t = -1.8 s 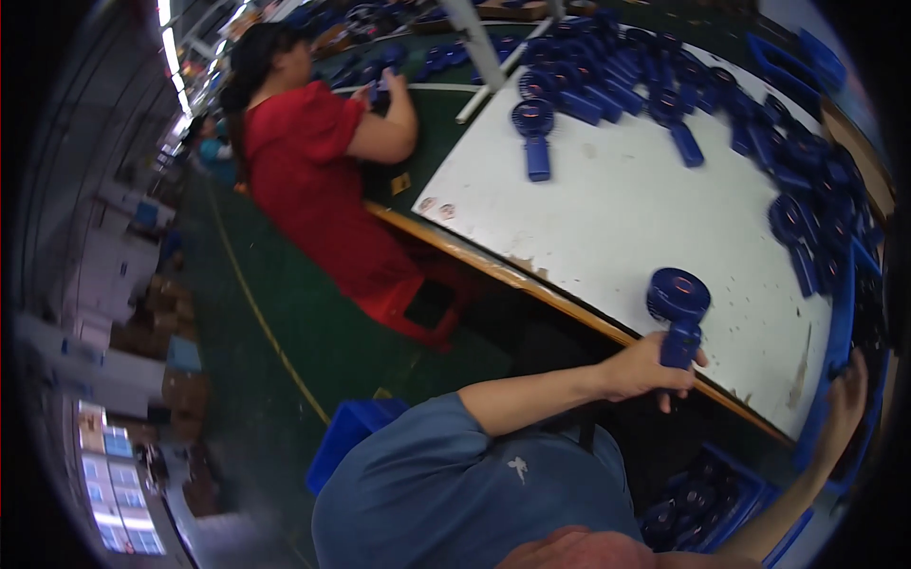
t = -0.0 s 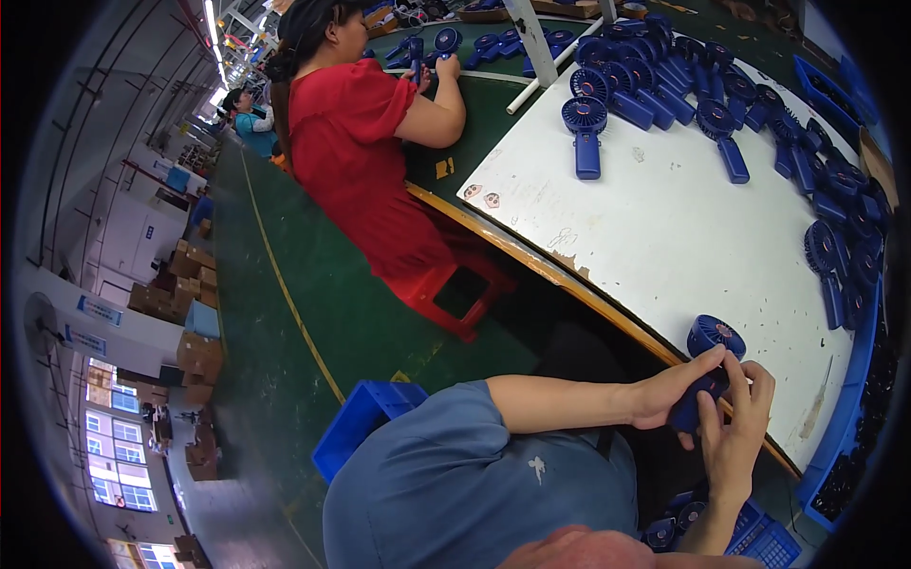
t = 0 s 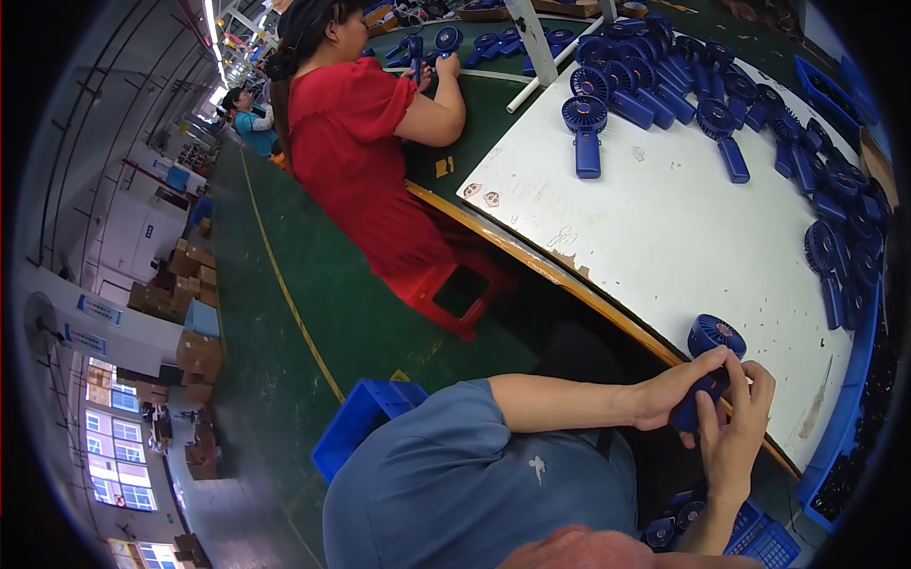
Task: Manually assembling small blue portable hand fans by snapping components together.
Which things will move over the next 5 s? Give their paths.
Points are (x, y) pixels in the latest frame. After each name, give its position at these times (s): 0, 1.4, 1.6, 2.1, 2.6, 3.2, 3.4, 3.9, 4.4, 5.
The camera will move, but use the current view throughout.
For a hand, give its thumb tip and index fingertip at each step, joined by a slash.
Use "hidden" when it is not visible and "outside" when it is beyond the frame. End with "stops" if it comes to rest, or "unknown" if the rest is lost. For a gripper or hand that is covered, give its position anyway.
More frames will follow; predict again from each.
blue hand fan: (707, 366) outside outside outside hidden hidden hidden hidden hidden hidden
blue hand fan: (585, 132) (585, 132) (570, 119) (567, 110) (695, 396) (736, 380) (718, 370) (695, 336) (688, 325) (703, 332)
small black plastic cover: hidden hidden hidden hidden hidden hidden hidden (856, 424) (852, 424) (766, 398)
left hand: (720, 344)/(735, 397) (588, 142)/(558, 108) (582, 127)/(559, 97) (581, 137)/(561, 119) (697, 362)/(715, 356) (692, 441)/(721, 421) (683, 435)/(707, 415) (693, 407)/(704, 390) (690, 392)/(698, 376) (715, 406)/(723, 380)
right hand: (711, 399)/(730, 359) outside outside (659, 546)/(659, 544) (653, 434)/(681, 413) (854, 456)/(857, 448) (848, 460)/(851, 454) unknown

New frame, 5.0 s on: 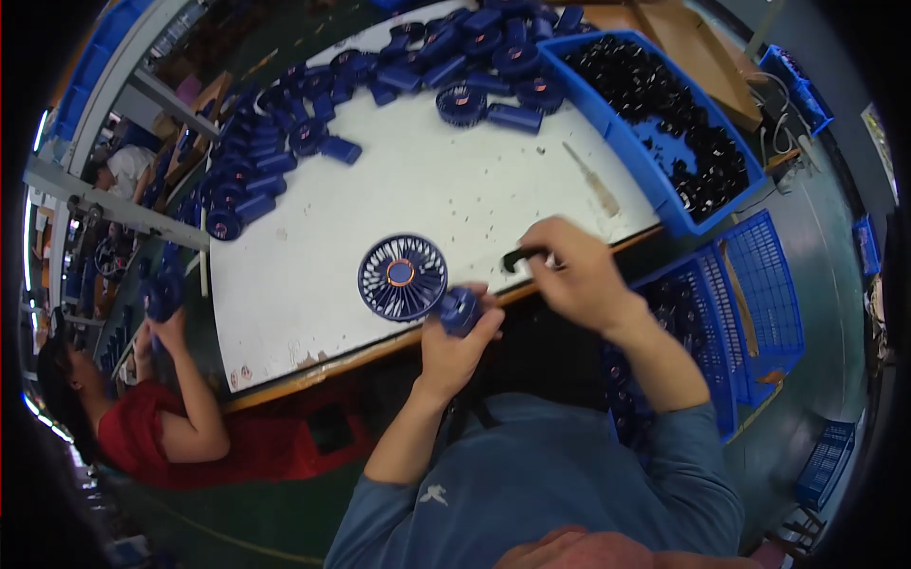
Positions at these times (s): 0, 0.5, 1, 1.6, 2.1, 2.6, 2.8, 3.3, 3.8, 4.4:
blue hand fan: (421, 289) (447, 291) (451, 300) (574, 300) (672, 329) (683, 312) (684, 302) (692, 301) (717, 302) (727, 307)
small black plastic cover: (518, 259) (468, 309) hidden hidden hidden hidden hidden hidden hidden hidden
left hand: (497, 311)/(483, 288) (498, 333)/(501, 320) (439, 303)/(483, 287) (525, 348)/(513, 310) (429, 316)/(423, 281) (265, 277)/(256, 241) (265, 282)/(258, 242) (278, 284)/(260, 256) (278, 286)/(259, 258) (270, 288)/(253, 259)
right hand: (538, 261)/(531, 245) (488, 316)/(481, 297) (476, 347)/(460, 297) (573, 317)/(532, 292) (666, 325)/(651, 330) (677, 321)/(682, 322) (679, 307)/(687, 308) (690, 317)/(691, 311) (709, 305)/(708, 298) (728, 308)/(731, 301)

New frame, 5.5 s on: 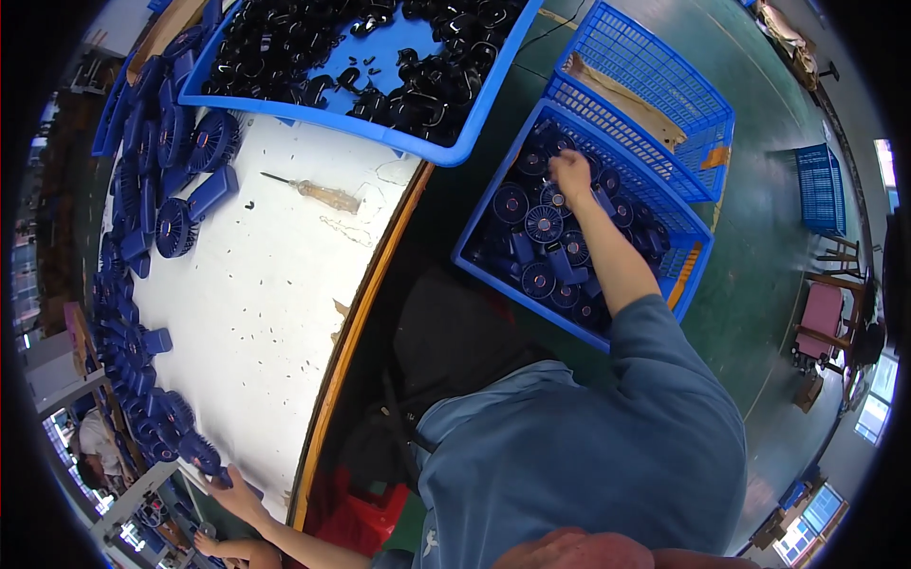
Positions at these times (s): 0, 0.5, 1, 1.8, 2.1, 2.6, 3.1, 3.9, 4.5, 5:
blue hand fan: (205, 458) (300, 436) (334, 425) (296, 465) stops
left hand: (225, 470)/(198, 469) (303, 473)/(304, 416) (283, 417)/(333, 375) (326, 494)/(318, 423) (314, 491)/(311, 429) (332, 479)/(311, 426) (327, 477)/(309, 432) (321, 477)/(307, 435) (318, 471)/(307, 434) (320, 468)/(308, 432)
right hand: (550, 159)/(559, 153) (392, 467)/(351, 417) (381, 461)/(371, 433) (499, 214)/(506, 180) (540, 168)/(548, 165) (543, 161)/(570, 149) (518, 199)/(530, 185) (511, 231)/(534, 206) (536, 224)/(546, 205) (520, 171)/(523, 150)

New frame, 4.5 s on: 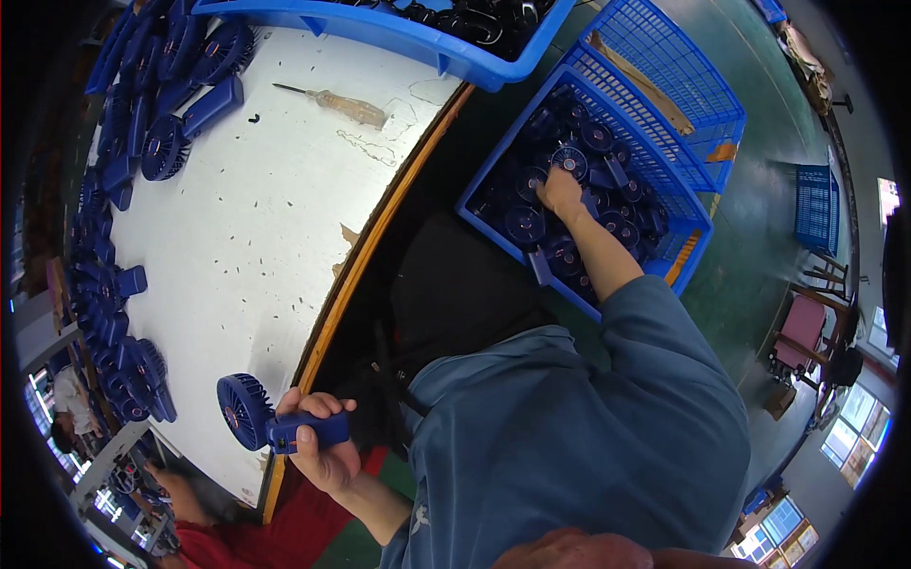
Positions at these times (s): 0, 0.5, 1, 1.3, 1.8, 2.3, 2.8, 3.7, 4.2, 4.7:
blue hand fan: (272, 421) (277, 419) (276, 419) (276, 421) (275, 422) (274, 422) (275, 431) (278, 390) (284, 406) (252, 402)
small black plastic cover: hidden hidden hidden hidden hidden hidden hidden outside (309, 398) (303, 409)
left hand: (306, 433)/(293, 388) (308, 429)/(295, 386) (307, 428)/(294, 386) (309, 430)/(296, 390) (308, 432)/(293, 387) (313, 434)/(282, 370) (330, 438)/(282, 373) (350, 401)/(342, 371) (326, 380)/(300, 378) (304, 390)/(291, 372)
right hand: (541, 187)/(553, 170) (531, 132)/(536, 112) (532, 156)/(543, 123) (547, 167)/(562, 146) (533, 168)/(531, 147) (581, 268)/(585, 255) (554, 235)/(555, 225) outside (322, 408)/(309, 382) (317, 417)/(305, 400)

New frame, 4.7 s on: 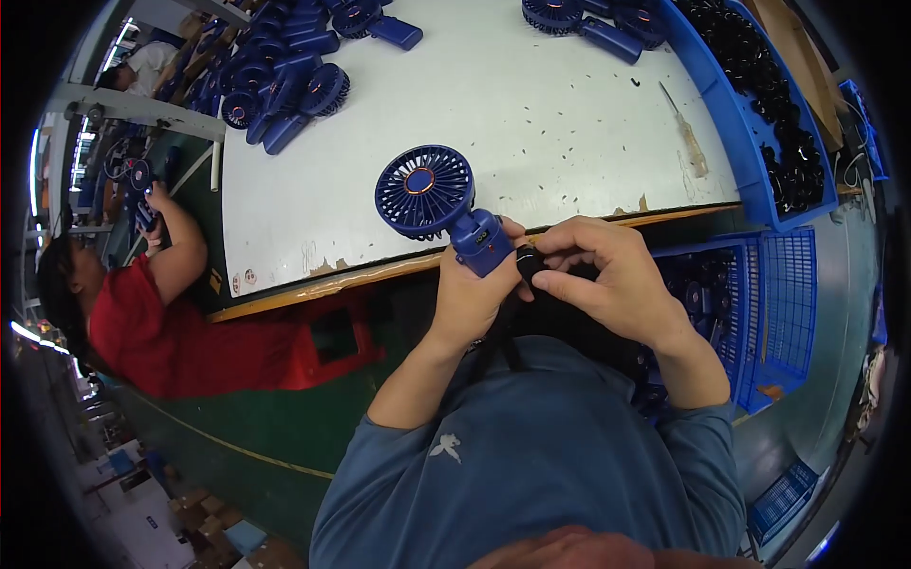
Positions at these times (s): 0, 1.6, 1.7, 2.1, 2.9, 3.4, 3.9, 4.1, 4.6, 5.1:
blue hand fan: (447, 213) (687, 306) (684, 309) hidden hidden hidden hidden hidden hidden hidden
blue hand fan: (286, 95) (284, 95) (287, 93) (333, 93) (542, 210) (455, 213) (478, 204) (479, 202) (496, 196) (480, 196)
small black plastic cover: hidden hidden hidden hidden hidden hidden hidden hidden (755, 114) (556, 239)
left hand: (522, 252)/(517, 230) (297, 112)/(252, 97) (300, 109)/(257, 94) (313, 101)/(334, 74) (544, 280)/(577, 221) (524, 284)/(526, 254) (544, 267)/(549, 235) (542, 267)/(547, 236) (563, 258)/(558, 229) (541, 239)/(534, 217)
right hand: (540, 278)/(539, 258) (678, 317)/(694, 306) (676, 323)/(691, 313) (625, 289)/(648, 247) (616, 241)/(619, 222) (780, 120)/(777, 119) (780, 119)/(774, 108) (780, 116)/(774, 104) (758, 118)/(751, 96) (573, 256)/(565, 226)

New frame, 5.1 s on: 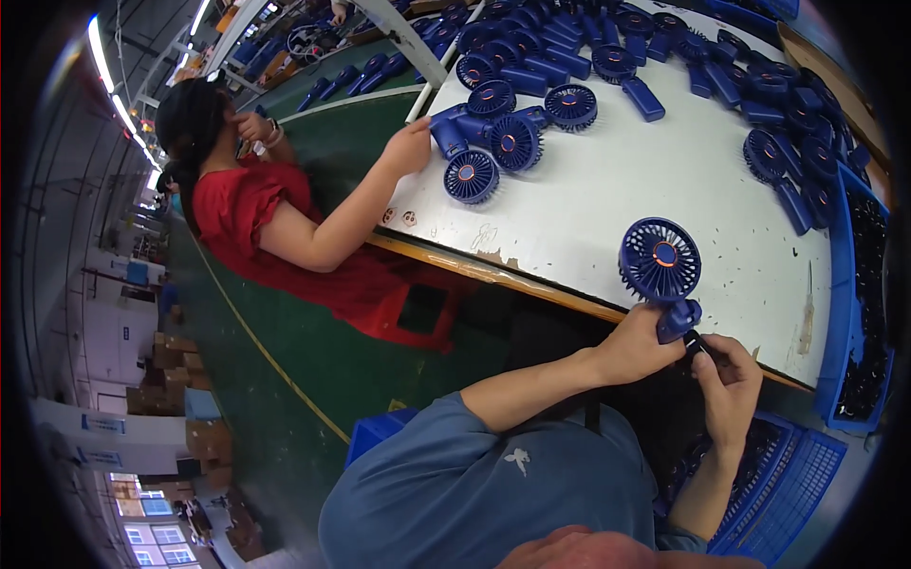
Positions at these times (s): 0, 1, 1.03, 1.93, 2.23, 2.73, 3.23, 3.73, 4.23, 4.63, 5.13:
blue hand fan: (666, 280) (701, 313) (728, 349) hidden hidden hidden hidden hidden hidden hidden hidden
blue hand fan: (464, 164) (464, 164) (464, 164) (581, 198) (700, 359) (759, 346) (713, 319) (706, 319) (726, 334) (737, 367) (765, 375)
small black plastic cover: hidden hidden hidden hidden hidden hidden hidden (853, 305) (720, 350) (703, 373) hidden
left hand: (685, 338)/(688, 319) (708, 357)/(710, 291) (721, 381)/(712, 278) (561, 250)/(528, 173) (647, 368)/(673, 299) (679, 391)/(712, 354) (652, 363)/(667, 340) (650, 342)/(662, 322) (681, 347)/(688, 303) (684, 370)/(685, 345) (694, 328)/(721, 353)
right hand: (698, 363)/(704, 338) (657, 371)/(698, 325) (654, 379)/(698, 336) (723, 430)/(744, 412) (664, 412)/(686, 361) (722, 398)/(724, 383) (860, 328)/(865, 312) (859, 314)/(858, 312) (716, 374)/(708, 376) (692, 397)/(711, 380) (684, 390)/(712, 349)

